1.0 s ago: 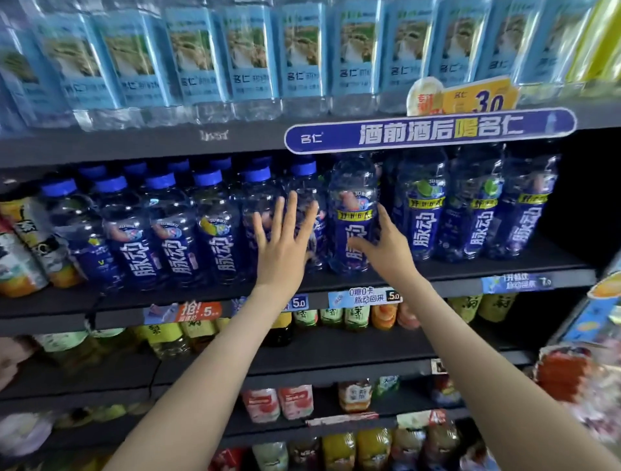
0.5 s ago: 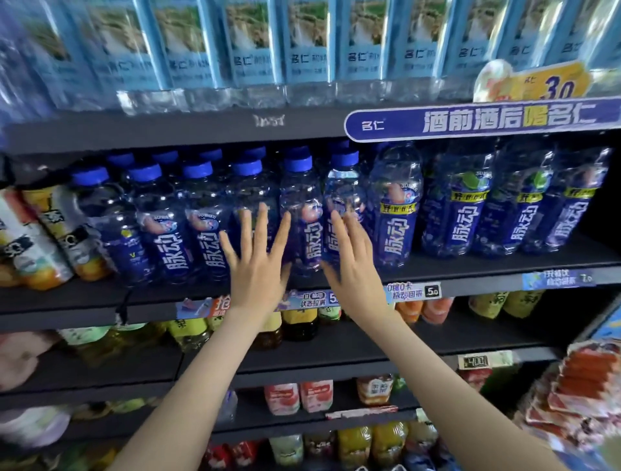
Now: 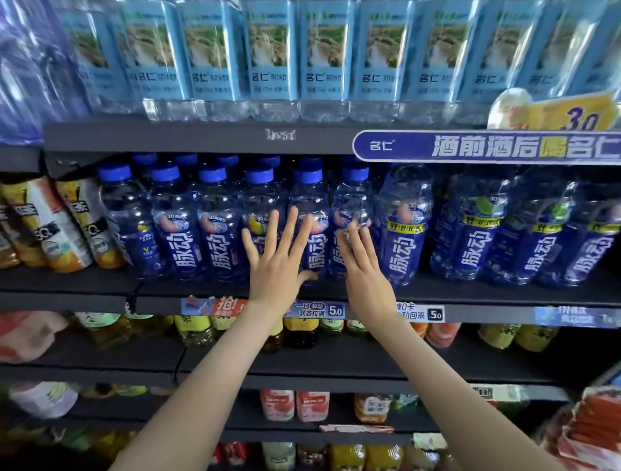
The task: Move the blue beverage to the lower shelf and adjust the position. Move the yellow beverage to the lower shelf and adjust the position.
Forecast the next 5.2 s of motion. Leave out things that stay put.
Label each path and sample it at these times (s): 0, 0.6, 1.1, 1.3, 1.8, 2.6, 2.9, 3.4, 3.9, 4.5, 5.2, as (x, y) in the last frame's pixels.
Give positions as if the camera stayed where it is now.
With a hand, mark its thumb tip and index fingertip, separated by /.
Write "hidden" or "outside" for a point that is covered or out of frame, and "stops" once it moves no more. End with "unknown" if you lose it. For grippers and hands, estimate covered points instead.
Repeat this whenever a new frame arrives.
blue Mizone bottle with lemon label: (131, 224) (131, 224) (131, 224) (131, 224) (152, 222) (156, 230) stops
yellow and white iced tea bottle: (47, 225) (47, 225) (47, 225) (47, 225) (47, 225) (47, 225) (58, 217) (64, 218) (72, 220) stops
yellow and white iced tea bottle: (92, 221) (92, 221) (92, 221) (92, 221) (92, 221) (92, 221) (95, 216) (101, 217) (110, 217) stops
left hand: (310, 275)/(303, 212) (206, 269)/(193, 219) (189, 260)/(170, 215) (166, 256)/(141, 215) (168, 257)/(130, 234) (33, 271)/(1, 246) (64, 255)/(1, 209) (38, 249)/outside outside (102, 338)/(79, 310) (113, 334)/(76, 309)
right hand: (355, 281)/(343, 227) (262, 278)/(261, 231) (256, 259)/(268, 218) (224, 261)/(241, 222) (194, 263)/(206, 224) (89, 289)/(107, 251) (85, 252)/(124, 222) (81, 249)/(114, 223) outside (130, 344)/(161, 320) (134, 324)/(164, 303)

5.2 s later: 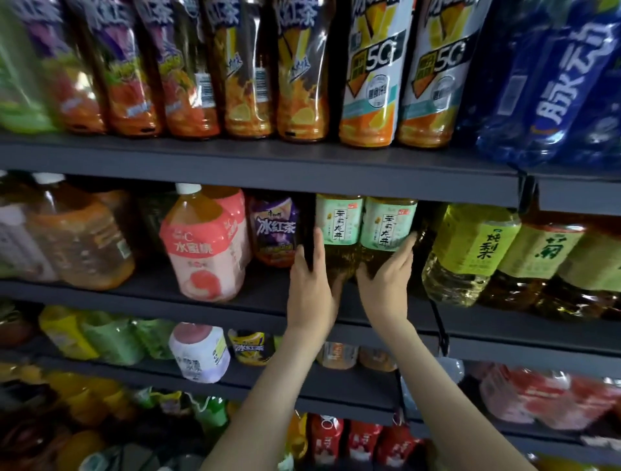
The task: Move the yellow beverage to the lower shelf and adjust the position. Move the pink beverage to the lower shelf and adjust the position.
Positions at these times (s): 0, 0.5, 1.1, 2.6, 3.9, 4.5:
left hand: (340, 273)/(314, 227) (187, 287)/(134, 249) (181, 284)/(163, 225) outside outside outside
right hand: (360, 263)/(414, 234) (252, 301)/(283, 263) (220, 273)/(247, 251) outside outside outside

